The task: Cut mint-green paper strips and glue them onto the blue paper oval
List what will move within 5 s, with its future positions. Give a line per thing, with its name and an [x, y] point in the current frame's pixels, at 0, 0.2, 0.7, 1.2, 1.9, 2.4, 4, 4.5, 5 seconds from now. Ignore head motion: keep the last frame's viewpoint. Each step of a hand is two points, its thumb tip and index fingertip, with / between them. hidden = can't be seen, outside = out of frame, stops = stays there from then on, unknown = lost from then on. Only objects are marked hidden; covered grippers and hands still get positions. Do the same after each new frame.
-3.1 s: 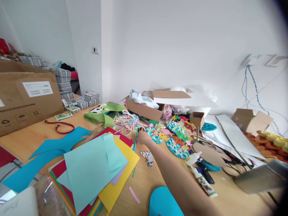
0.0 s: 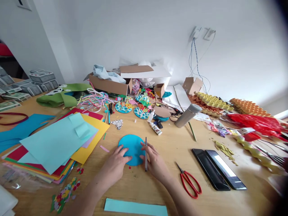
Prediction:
ballpoint pen: [146, 154] [145, 147] [144, 149] [143, 149] [147, 148] [157, 147] [149, 161] stops
left hand: [120, 162]/[132, 158] [120, 161]/[131, 159] [122, 161]/[131, 159] [123, 165]/[134, 164] [124, 157]/[129, 149] [122, 144]/[117, 132] [129, 147]/[129, 146] stops
right hand: [143, 156]/[141, 149] [137, 154]/[140, 144] [138, 156]/[139, 146] [137, 159]/[137, 147] [138, 154]/[143, 144] [148, 146]/[151, 144] [141, 158]/[140, 158] stops

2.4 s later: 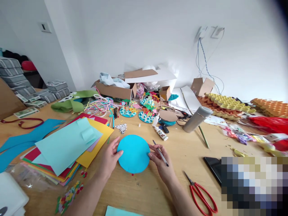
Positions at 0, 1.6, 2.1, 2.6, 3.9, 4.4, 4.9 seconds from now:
ballpoint pen: [161, 154] [152, 169] [152, 168] [153, 169] [153, 168] [153, 168] [166, 167]
left hand: [124, 149]/[120, 137] [131, 152]/[131, 151] [131, 153]/[131, 151] [131, 153]/[131, 152] [131, 153]/[132, 152] [132, 153]/[131, 152] [127, 149]/[126, 145]
right hand: [151, 152]/[155, 149] [144, 165]/[142, 164] [144, 164]/[142, 165] [144, 164]/[142, 165] [144, 163]/[143, 165] [144, 163]/[143, 166] [157, 159]/[155, 160]

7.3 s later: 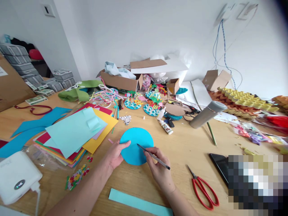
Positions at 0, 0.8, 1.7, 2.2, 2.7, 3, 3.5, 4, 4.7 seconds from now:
blue paper oval: [136, 146] [141, 148] [140, 148] [140, 151] stops
ballpoint pen: [154, 157] [165, 148] [166, 148] [161, 148] [154, 150] [153, 151] [154, 150] [155, 148] [169, 150]
left hand: [133, 141]/[133, 140] [133, 142]/[131, 135] [132, 140]/[130, 132] [129, 145]/[126, 131] [131, 153]/[136, 145] [131, 158]/[133, 156] [129, 159]/[135, 142] [129, 159]/[134, 138] [130, 159]/[135, 139]
right hand: [145, 153]/[144, 153] [156, 144]/[157, 142] [158, 143]/[157, 143] [155, 145]/[155, 145] [145, 153]/[147, 144] [143, 157]/[147, 147] [144, 160]/[147, 148] [145, 157]/[147, 144] [173, 154]/[161, 145]

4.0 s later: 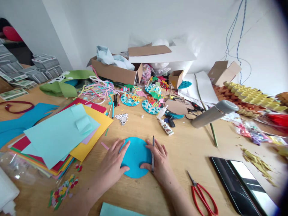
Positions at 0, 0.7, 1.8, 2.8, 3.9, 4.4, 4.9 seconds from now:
blue paper oval: [136, 157] [137, 169] stops
ballpoint pen: [153, 154] [168, 154] [170, 162] stops
mint-green paper strip: [121, 211] [121, 211] outside [156, 161] [133, 142] [132, 141] [142, 147]
mint-green paper strip: hidden hidden [132, 213] [156, 144] [134, 140] [132, 140] [130, 140]
left hand: [125, 165]/[130, 142] [125, 165]/[131, 143] [130, 156]/[131, 143] [121, 144]/[124, 143] [123, 163]/[133, 150] [123, 163]/[135, 158] [126, 162]/[132, 163]
right hand: [142, 162]/[145, 147] [172, 159]/[160, 148] outside [157, 134]/[159, 131] [137, 141]/[135, 138] [137, 144]/[134, 136] [148, 148]/[144, 143]

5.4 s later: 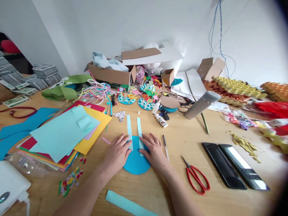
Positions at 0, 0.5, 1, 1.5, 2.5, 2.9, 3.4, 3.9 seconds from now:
mint-green paper strip: [130, 205] [130, 205] [130, 205] [130, 205] [121, 203] [128, 190] [150, 138] [150, 137]
left hand: [130, 149]/[133, 142] [127, 148]/[134, 145] [131, 151]/[135, 145] [131, 151]/[135, 145] [131, 149]/[134, 139] [130, 143]/[133, 135] stops
right hand: [140, 150]/[139, 139] [139, 147]/[139, 137] [140, 149]/[141, 137] [139, 148]/[140, 137] [126, 207]/[130, 207] [139, 194]/[137, 201] [148, 131]/[151, 130] [151, 132]/[149, 130]

